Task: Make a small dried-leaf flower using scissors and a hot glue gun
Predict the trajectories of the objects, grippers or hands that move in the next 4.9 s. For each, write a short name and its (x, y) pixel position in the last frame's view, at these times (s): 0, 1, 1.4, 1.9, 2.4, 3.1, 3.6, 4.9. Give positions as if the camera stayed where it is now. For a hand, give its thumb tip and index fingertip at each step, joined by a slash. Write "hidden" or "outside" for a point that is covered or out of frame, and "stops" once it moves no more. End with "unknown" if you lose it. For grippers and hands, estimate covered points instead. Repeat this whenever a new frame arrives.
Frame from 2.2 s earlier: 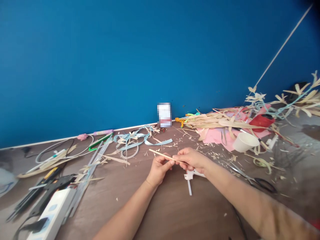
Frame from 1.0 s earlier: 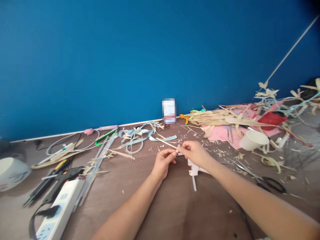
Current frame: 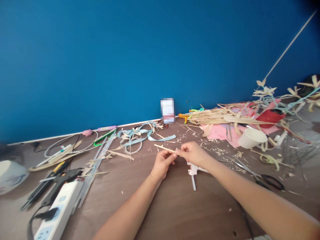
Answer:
long thin dried-leaf strip: (169, 150) (177, 140) (176, 143) (181, 144) (170, 148) (195, 124) (169, 143) (169, 145)
right hand: (176, 151)/(183, 157) (178, 151)/(179, 153) (181, 154)/(181, 156) (178, 152)/(182, 154) (174, 150)/(180, 164) (194, 133)/(199, 146) (176, 149)/(181, 159) (174, 153)/(180, 161)

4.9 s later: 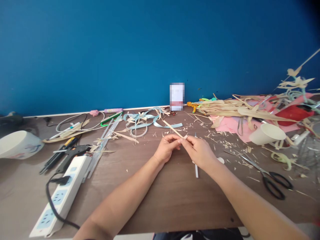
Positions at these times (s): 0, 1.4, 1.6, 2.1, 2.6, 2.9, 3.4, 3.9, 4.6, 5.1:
long thin dried-leaf strip: (176, 132) (213, 119) (192, 127) (190, 131) (199, 142) (205, 142) (214, 142) (211, 144) (209, 145) (212, 151)
small folded dried-leaf piece: (183, 138) (184, 135) (184, 136) (186, 141) (193, 151) (197, 152) (205, 150) (205, 154) (204, 155) (205, 158)
left hand: (182, 140)/(181, 140) (182, 138)/(181, 141) (183, 140)/(182, 141) (185, 144)/(184, 145) (191, 153)/(190, 154) (199, 156)/(197, 157) (208, 154)/(206, 157) (208, 157)/(207, 160) (206, 159)/(204, 162) (206, 160)/(205, 165)
right hand: (181, 140)/(186, 149) (206, 120)/(205, 129) (188, 134)/(189, 135) (184, 141)/(187, 144) (191, 150)/(194, 153) (197, 150)/(199, 155) (205, 152)/(205, 153) (207, 154)/(209, 160) (205, 157)/(208, 163) (207, 157)/(211, 166)

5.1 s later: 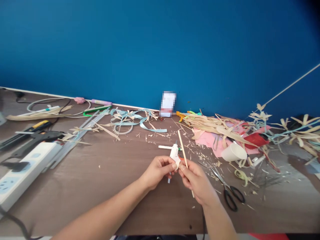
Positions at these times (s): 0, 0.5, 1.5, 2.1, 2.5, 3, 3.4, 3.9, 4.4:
long thin dried-leaf strip: (185, 159) (185, 154) hidden (199, 155) (172, 157) (172, 157) (170, 162) (194, 155) (182, 155)
left hand: (178, 165)/(176, 170) (180, 169)/(177, 171) (177, 163)/(175, 165) (177, 162)/(174, 163) (179, 167)/(176, 168) (179, 169)/(177, 170) (180, 170)/(177, 173) (180, 172)/(177, 176) (179, 168)/(177, 170)

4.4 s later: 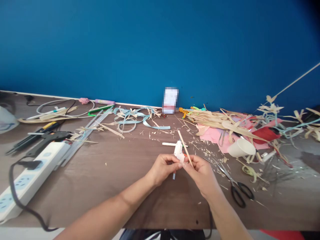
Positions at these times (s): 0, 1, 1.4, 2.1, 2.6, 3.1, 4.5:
long thin dried-leaf strip: (187, 152) (177, 153) (195, 167) (193, 155) (192, 155) (188, 150) (196, 153)
left hand: (184, 165)/(183, 167) (181, 162)/(180, 163) (177, 159)/(175, 161) (177, 158)/(175, 159) (181, 162)/(179, 163) (179, 163)/(185, 162) (193, 202)/(187, 202)
right hand: (183, 163)/(183, 164) (181, 161)/(179, 174) (196, 162)/(202, 180) (182, 154)/(184, 158) (182, 158)/(181, 159) (186, 164)/(187, 159) (190, 165)/(185, 165)

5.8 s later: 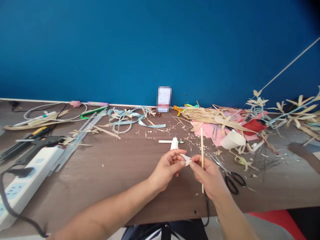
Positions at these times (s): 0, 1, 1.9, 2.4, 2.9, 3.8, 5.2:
long thin dried-leaf strip: (202, 159) hidden (194, 160) (198, 156) (191, 160) (192, 161) (204, 148)
small folded dried-leaf piece: (187, 162) (185, 166) (183, 166) (183, 160) (181, 163) stops
left hand: (187, 162)/(186, 153) (186, 165)/(183, 167) (184, 163)/(180, 165) (182, 158)/(180, 162) (183, 160)/(180, 164) stops

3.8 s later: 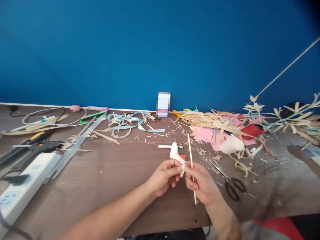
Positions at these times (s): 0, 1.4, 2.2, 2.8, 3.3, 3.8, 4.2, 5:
long thin dried-leaf strip: (192, 167) (203, 154) (201, 152) stops
black-handled scissors: (227, 179) (227, 179) (235, 187) (194, 188) (193, 187) (193, 187) (193, 186) (196, 185)
right hand: (184, 166)/(187, 171) (204, 161)/(203, 152) (238, 196)/(238, 195) (193, 199)/(197, 197) (194, 201)/(196, 196) (192, 199)/(196, 195) (192, 198)/(196, 195) (193, 192)/(197, 194)

